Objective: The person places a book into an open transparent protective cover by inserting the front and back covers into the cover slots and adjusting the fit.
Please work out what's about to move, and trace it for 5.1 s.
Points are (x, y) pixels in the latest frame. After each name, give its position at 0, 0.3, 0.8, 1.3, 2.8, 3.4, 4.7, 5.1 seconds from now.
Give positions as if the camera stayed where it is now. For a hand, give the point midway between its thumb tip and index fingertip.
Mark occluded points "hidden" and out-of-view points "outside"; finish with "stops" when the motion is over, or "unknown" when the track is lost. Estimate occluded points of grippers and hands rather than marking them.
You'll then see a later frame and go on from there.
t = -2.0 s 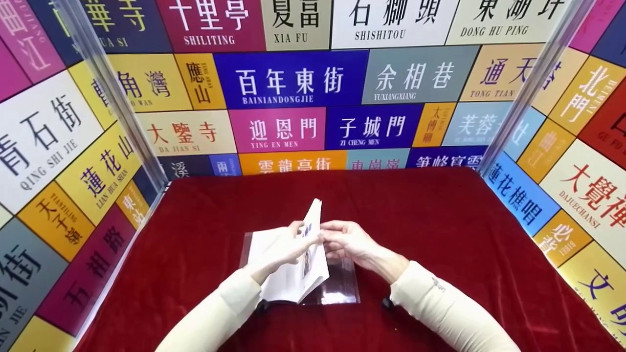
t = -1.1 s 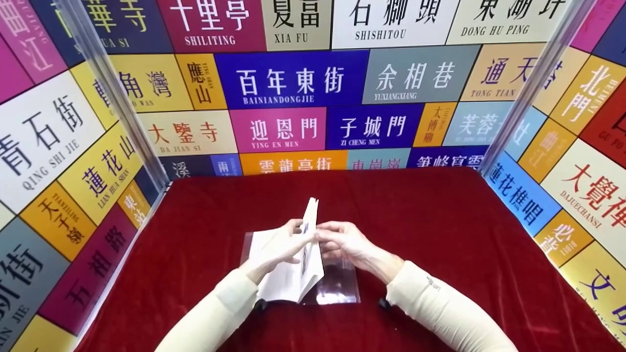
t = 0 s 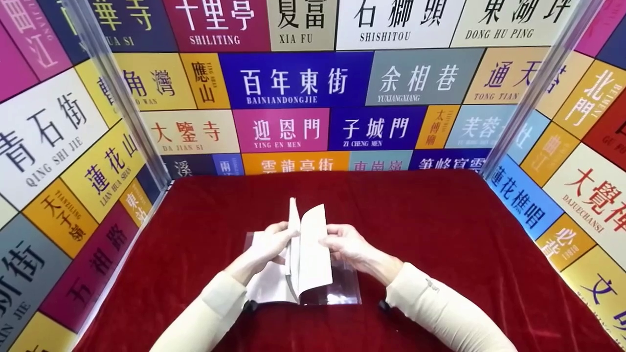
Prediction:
left hand: (306, 227) (298, 230) (287, 234) (279, 240) (257, 256) (255, 258) (315, 237) (329, 240)
right hand: (321, 234) (323, 236) (324, 237) (327, 238) (330, 243) stops

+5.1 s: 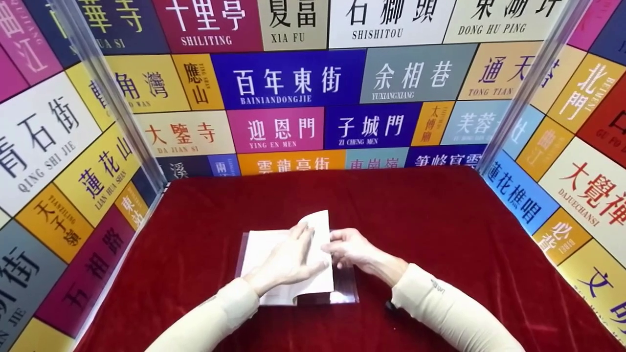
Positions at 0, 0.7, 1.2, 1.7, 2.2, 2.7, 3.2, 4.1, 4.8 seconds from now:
left hand: (325, 239) (331, 240) (333, 239) (332, 239) (330, 241) (324, 244) (320, 247) (316, 255) (318, 257)

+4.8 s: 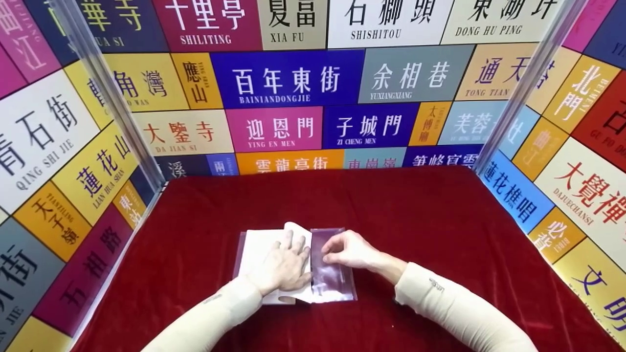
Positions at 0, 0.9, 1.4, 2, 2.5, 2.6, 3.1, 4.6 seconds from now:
left hand: (317, 256) (318, 259) (319, 258) (320, 257) (323, 259) (323, 260) (328, 258) (306, 247)
right hand: (330, 253) (330, 264) (329, 265) (330, 264) (330, 263) (330, 264) (329, 264) (351, 241)

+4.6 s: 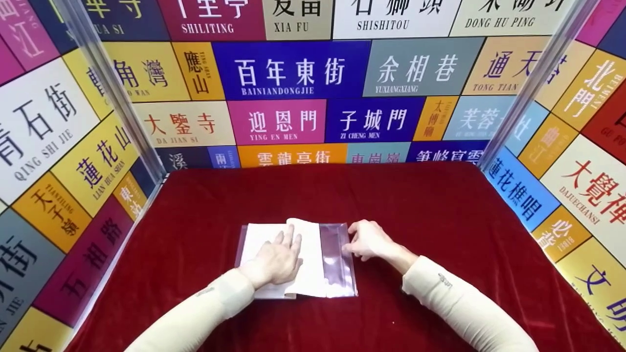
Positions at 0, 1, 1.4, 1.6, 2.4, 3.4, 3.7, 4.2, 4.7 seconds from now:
transparent protective book cover: (325, 261) (322, 260) (319, 259) (319, 260) (310, 259) (304, 259) (300, 257) (297, 255) (292, 255)
left hand: (308, 242) (325, 245) (311, 236) (310, 239) (321, 244) (314, 248) (310, 246) (310, 242) (321, 227)
right hand: (353, 236) (353, 239) (349, 241) (349, 242) (353, 241) (350, 238) (349, 234) (340, 225) (324, 215)

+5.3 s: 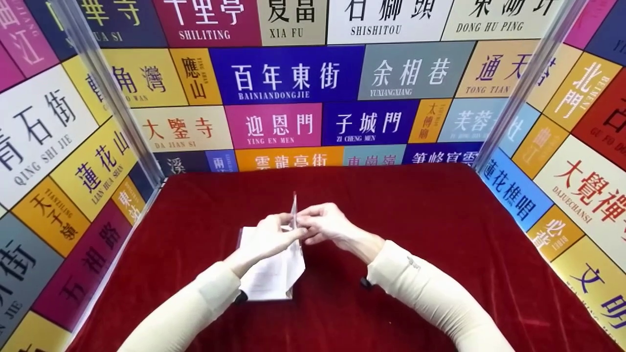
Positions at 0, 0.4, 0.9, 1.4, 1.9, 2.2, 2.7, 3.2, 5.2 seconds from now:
paperback book: (276, 258) (269, 258) (267, 256) (265, 258) (264, 261) (264, 262) (264, 263) (265, 263) (257, 261)
transparent protective book cover: (278, 258) (271, 258) (267, 256) (265, 258) (264, 261) (264, 262) (264, 263) (265, 263) (257, 261)
left hand: (307, 219) (292, 219) (271, 224) (256, 234) (251, 230) (254, 242) (257, 244) (272, 247) (283, 232)
right hand: (301, 217) (302, 225) (310, 230) (316, 235) (321, 236) (325, 236) (331, 238) (331, 238) (325, 235)

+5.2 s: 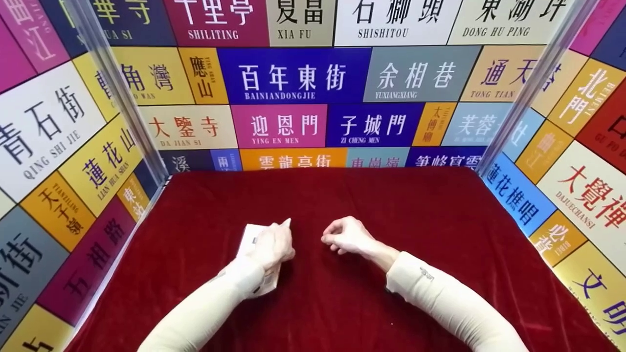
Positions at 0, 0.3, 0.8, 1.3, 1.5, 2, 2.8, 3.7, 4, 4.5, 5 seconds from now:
paperback book: (261, 259) (259, 254) (253, 247) (261, 237) (268, 232) (290, 229) (306, 224) (327, 231) (336, 234) (339, 240) hidden
transparent protective book cover: (261, 259) (259, 254) (253, 247) (261, 237) (268, 232) (290, 229) (306, 224) (327, 231) (336, 234) (339, 240) hidden
left hand: (288, 231) (289, 237) (275, 224) (276, 213) (280, 208) (295, 204) (311, 199) (325, 215) (329, 221) (324, 227) unknown
right hand: (329, 235) (331, 231) (331, 229) (329, 225) (327, 224) (322, 223) (329, 210) (349, 214) (356, 215) (363, 225) unknown

